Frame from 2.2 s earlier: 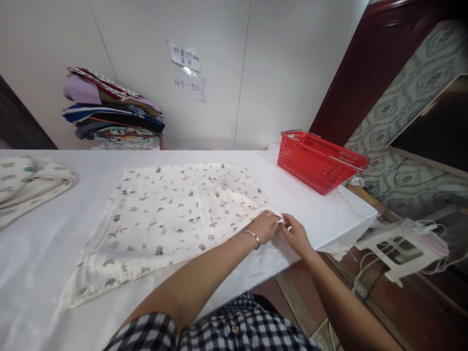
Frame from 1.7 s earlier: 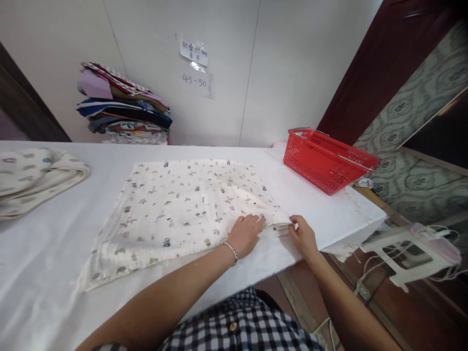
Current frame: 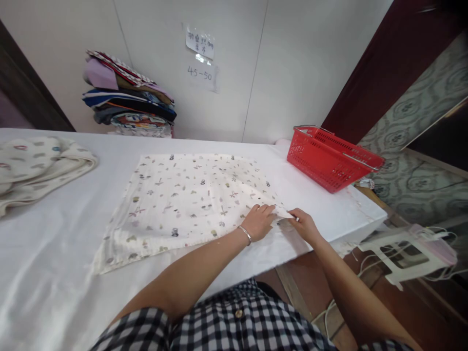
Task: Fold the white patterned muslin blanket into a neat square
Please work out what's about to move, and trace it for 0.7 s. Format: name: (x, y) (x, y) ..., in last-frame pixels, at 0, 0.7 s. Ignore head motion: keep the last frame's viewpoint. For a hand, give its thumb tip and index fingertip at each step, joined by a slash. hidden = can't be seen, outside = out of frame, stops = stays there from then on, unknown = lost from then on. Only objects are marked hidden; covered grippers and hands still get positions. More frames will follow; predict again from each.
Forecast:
left hand: (271, 225)/(275, 220) (282, 212)/(283, 212)

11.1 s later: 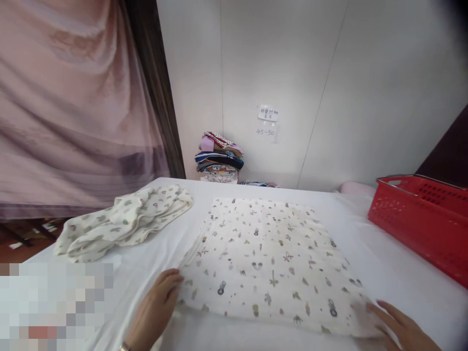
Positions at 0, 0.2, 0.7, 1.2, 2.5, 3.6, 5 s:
white patterned muslin blanket: (267, 252) (264, 251) (262, 251) (259, 248) (259, 242) (256, 244) (263, 241)
left hand: (176, 288)/(183, 283) (174, 291)/(183, 285) (220, 222)/(223, 221) (239, 200)/(242, 201) (239, 212)/(235, 204) (230, 234)/(230, 222) (230, 296)/(236, 289)
right hand: (373, 324)/(360, 300) (343, 311)/(334, 288) (303, 239)/(298, 238) (274, 203)/(272, 203) (278, 212)/(280, 206) (320, 258)/(321, 244) (312, 311)/(304, 289)

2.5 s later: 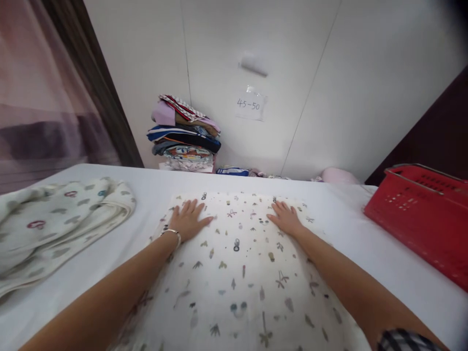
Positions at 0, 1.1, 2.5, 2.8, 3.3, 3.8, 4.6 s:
white patterned muslin blanket: (241, 258) (239, 271) (252, 285) (253, 280) (248, 273) (247, 280) (247, 277)
left hand: (213, 219)/(207, 206) (195, 264)/(197, 238) outside outside outside/(210, 341) outside outside
right hand: (267, 215)/(269, 205) (324, 281)/(322, 257) outside outside outside/(293, 338) outside outside

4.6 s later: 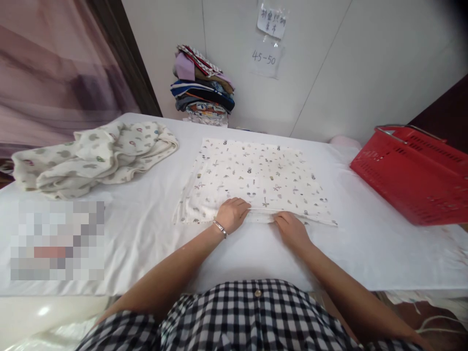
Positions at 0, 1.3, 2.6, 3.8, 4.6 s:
left hand: (249, 209)/(250, 208) (256, 214)/(259, 215) (252, 205)/(260, 202) (246, 199)/(253, 197) (248, 206)/(252, 201)
right hand: (279, 222)/(275, 222) (283, 214)/(276, 215) (295, 215)/(288, 206) (328, 222)/(319, 208) (304, 212)/(298, 207)

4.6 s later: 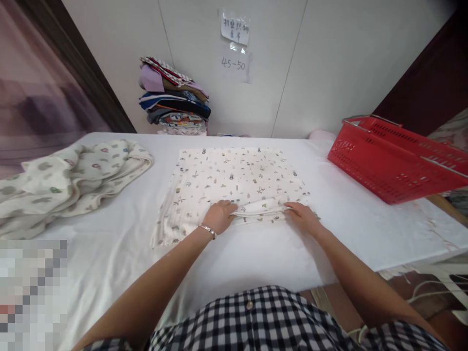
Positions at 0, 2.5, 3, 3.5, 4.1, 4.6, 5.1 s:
right hand: (290, 211)/(283, 207) (231, 146)/(230, 148) (224, 151)/(224, 149) (224, 151)/(222, 147) (241, 157)/(241, 155) (256, 156)/(257, 153) (285, 214)/(280, 205)

